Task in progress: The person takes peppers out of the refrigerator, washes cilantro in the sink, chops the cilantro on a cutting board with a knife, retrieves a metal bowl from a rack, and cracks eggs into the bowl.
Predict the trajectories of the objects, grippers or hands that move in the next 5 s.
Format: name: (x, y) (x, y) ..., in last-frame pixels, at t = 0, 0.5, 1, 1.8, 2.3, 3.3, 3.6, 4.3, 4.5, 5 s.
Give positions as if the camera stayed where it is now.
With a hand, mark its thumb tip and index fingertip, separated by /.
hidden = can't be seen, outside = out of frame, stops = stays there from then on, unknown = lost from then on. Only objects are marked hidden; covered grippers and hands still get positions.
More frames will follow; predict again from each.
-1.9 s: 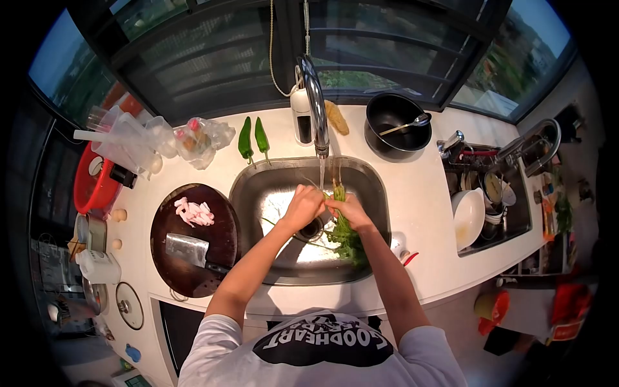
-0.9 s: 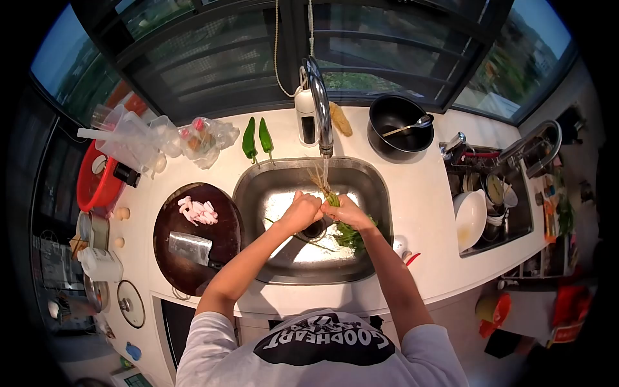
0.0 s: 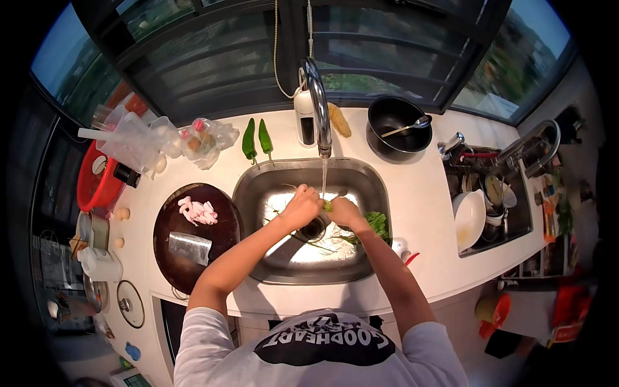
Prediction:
bunch of cilantro: (360, 222) (357, 227) (355, 230) (361, 223) (362, 223) (355, 223) (357, 223) (361, 222) (360, 222) (345, 230)
left hand: (316, 207)/(316, 204) (316, 203)/(315, 211) (277, 202)/(278, 205) (320, 224)/(317, 221) (298, 198)/(301, 200) (312, 201)/(316, 209) (285, 194)/(287, 199) (318, 214)/(315, 211) (319, 216)/(313, 214) (317, 202)/(319, 211)
right hand: (328, 213)/(333, 210) (327, 211)/(329, 210) (329, 214)/(330, 213) (334, 224)/(333, 222) (336, 220)/(336, 217) (327, 214)/(328, 211) (333, 209)/(334, 210) (324, 215)/(331, 213) (328, 214)/(330, 213) (326, 207)/(328, 207)

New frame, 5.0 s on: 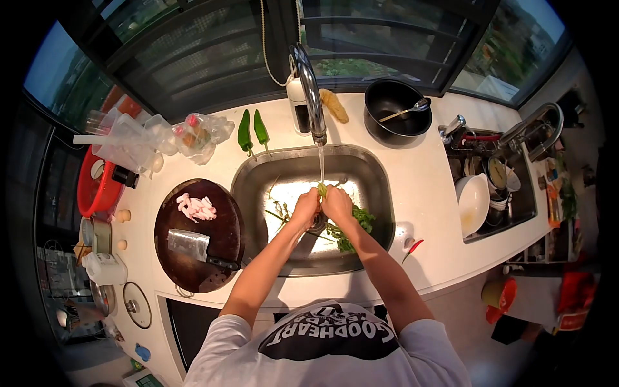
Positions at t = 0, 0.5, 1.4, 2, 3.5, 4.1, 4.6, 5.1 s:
bunch of cilantro: (346, 219) (359, 219) (358, 214) (342, 221) (318, 220) (324, 211) (309, 201) (310, 205)
left hand: (316, 191)/(318, 200) (323, 209)/(316, 208) (323, 212)/(313, 218) (259, 195)/(264, 196) (333, 196)/(333, 196) (323, 184)/(325, 182) (313, 178)/(316, 177) (308, 178)/(310, 175)
right hand: (326, 196)/(328, 195) (326, 209)/(330, 209) (325, 211)/(327, 208) (322, 187)/(327, 188) (324, 161)/(318, 168) (322, 175)/(318, 177) (317, 226)/(308, 219) (331, 202)/(328, 201)

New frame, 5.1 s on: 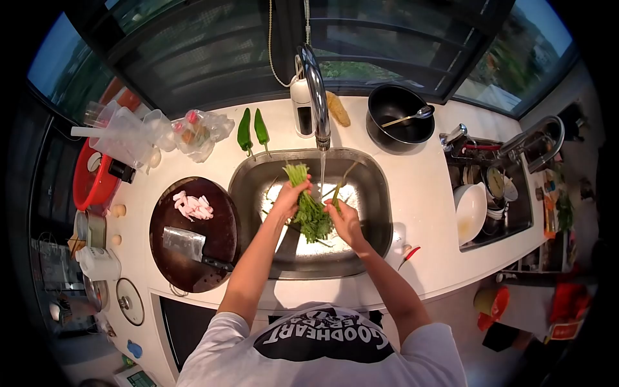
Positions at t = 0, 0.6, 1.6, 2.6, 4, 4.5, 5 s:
bunch of cilantro: (309, 208) (306, 218) (302, 223) (276, 243) (410, 205) stops
left hand: (307, 181)/(310, 178) (313, 199)/(316, 200) (314, 209)/(311, 210) (266, 223)/(271, 226) (440, 206)/(435, 199) (444, 197)/(443, 184) (502, 173)/(502, 169)
right hand: (330, 206)/(327, 205) (325, 195)/(321, 185) (319, 210)/(321, 208) (279, 203)/(283, 200) (433, 242)/(435, 234) (517, 210)/(519, 207) (534, 201)/(536, 198)

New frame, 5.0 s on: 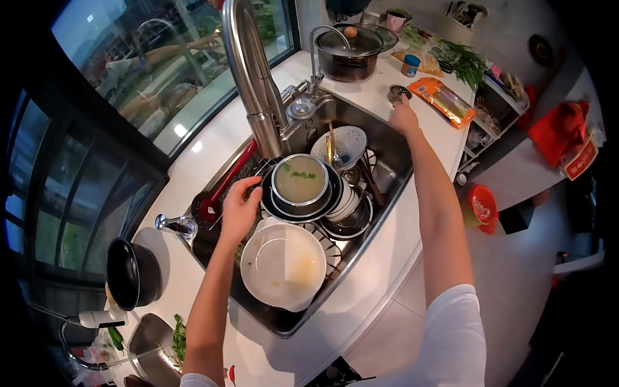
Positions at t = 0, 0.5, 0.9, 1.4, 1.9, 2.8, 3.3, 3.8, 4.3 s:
bunch of cilantro: (180, 341) (180, 341) (180, 341) (180, 341) (180, 341) (171, 370) (165, 372) (165, 364) (176, 371)
round metal sink strainer: (399, 94) (349, 145) (161, 354) (181, 366) hidden hidden hidden hidden hidden
left hand: (259, 190)/(258, 181) (267, 220)/(269, 211) (166, 367)/(167, 359) outside/(169, 386) (162, 370)/(161, 364) (158, 365)/(158, 361) (150, 354)/(153, 352) (141, 345)/(145, 338) (142, 340)/(145, 338)
right hand: (393, 116)/(395, 108) (358, 174)/(354, 161) (202, 351)/(192, 349) (196, 366)/(198, 364) (165, 371)/(161, 365) (151, 354)/(154, 354) (148, 362)/(147, 360) (152, 358)/(152, 355) (157, 358)/(156, 353)

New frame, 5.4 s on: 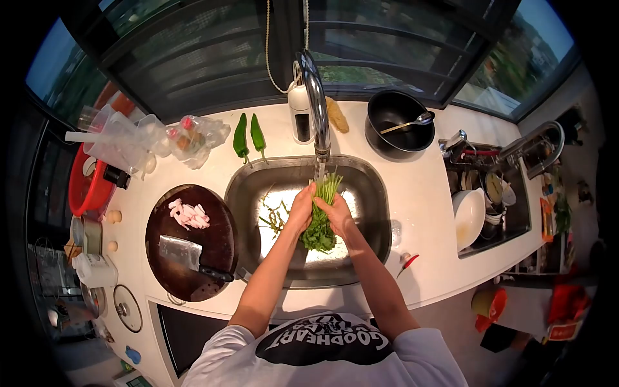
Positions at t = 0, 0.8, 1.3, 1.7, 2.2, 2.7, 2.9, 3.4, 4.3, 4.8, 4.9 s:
bunch of cilantro: (321, 217) (322, 217) (320, 211) (314, 204) (314, 208) (318, 211) (320, 213) (320, 214) (326, 216) (315, 208) (312, 208)
left hand: (313, 185)/(322, 185) (324, 187)/(327, 185) (326, 188)/(330, 187) (309, 173)/(312, 172) (318, 184)/(318, 181) (320, 183)/(322, 179) (313, 179)/(321, 183) (320, 190)/(325, 186) (318, 188)/(325, 187) (324, 178)/(328, 177) (317, 173)/(321, 175)
right hand: (318, 197)/(316, 191) (326, 194)/(321, 191) (318, 197)/(313, 194) (319, 221)/(318, 216) (322, 191)/(318, 190) (323, 194)/(319, 192) (323, 199)/(322, 193) (328, 196)/(321, 195) (326, 196)/(321, 196) (313, 192)/(306, 186) (310, 199)/(303, 193)

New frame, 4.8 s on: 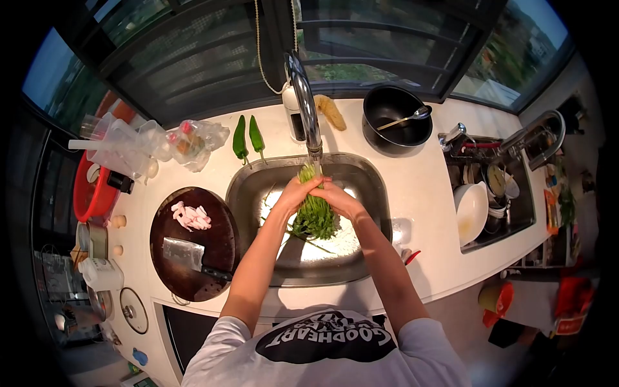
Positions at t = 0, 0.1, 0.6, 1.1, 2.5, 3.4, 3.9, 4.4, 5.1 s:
bunch of cilantro: (314, 206) (311, 206) (299, 197) (314, 211) (320, 200) (296, 207) (319, 203) (327, 217) (320, 209)
left hand: (321, 176)/(325, 175) (314, 171)/(318, 173) (294, 165)/(295, 166) (311, 182)/(314, 181) (319, 170)/(322, 171) (290, 182)/(289, 186) (323, 177)/(324, 176) (327, 180)/(331, 179) (315, 184)/(319, 182)
right hand: (311, 190)/(304, 185) (308, 197)/(302, 191) (331, 198)/(329, 189) (319, 187)/(314, 189) (315, 189)/(314, 179) (328, 197)/(330, 193) (322, 187)/(323, 183) (322, 197)/(319, 196) (324, 190)/(317, 190)

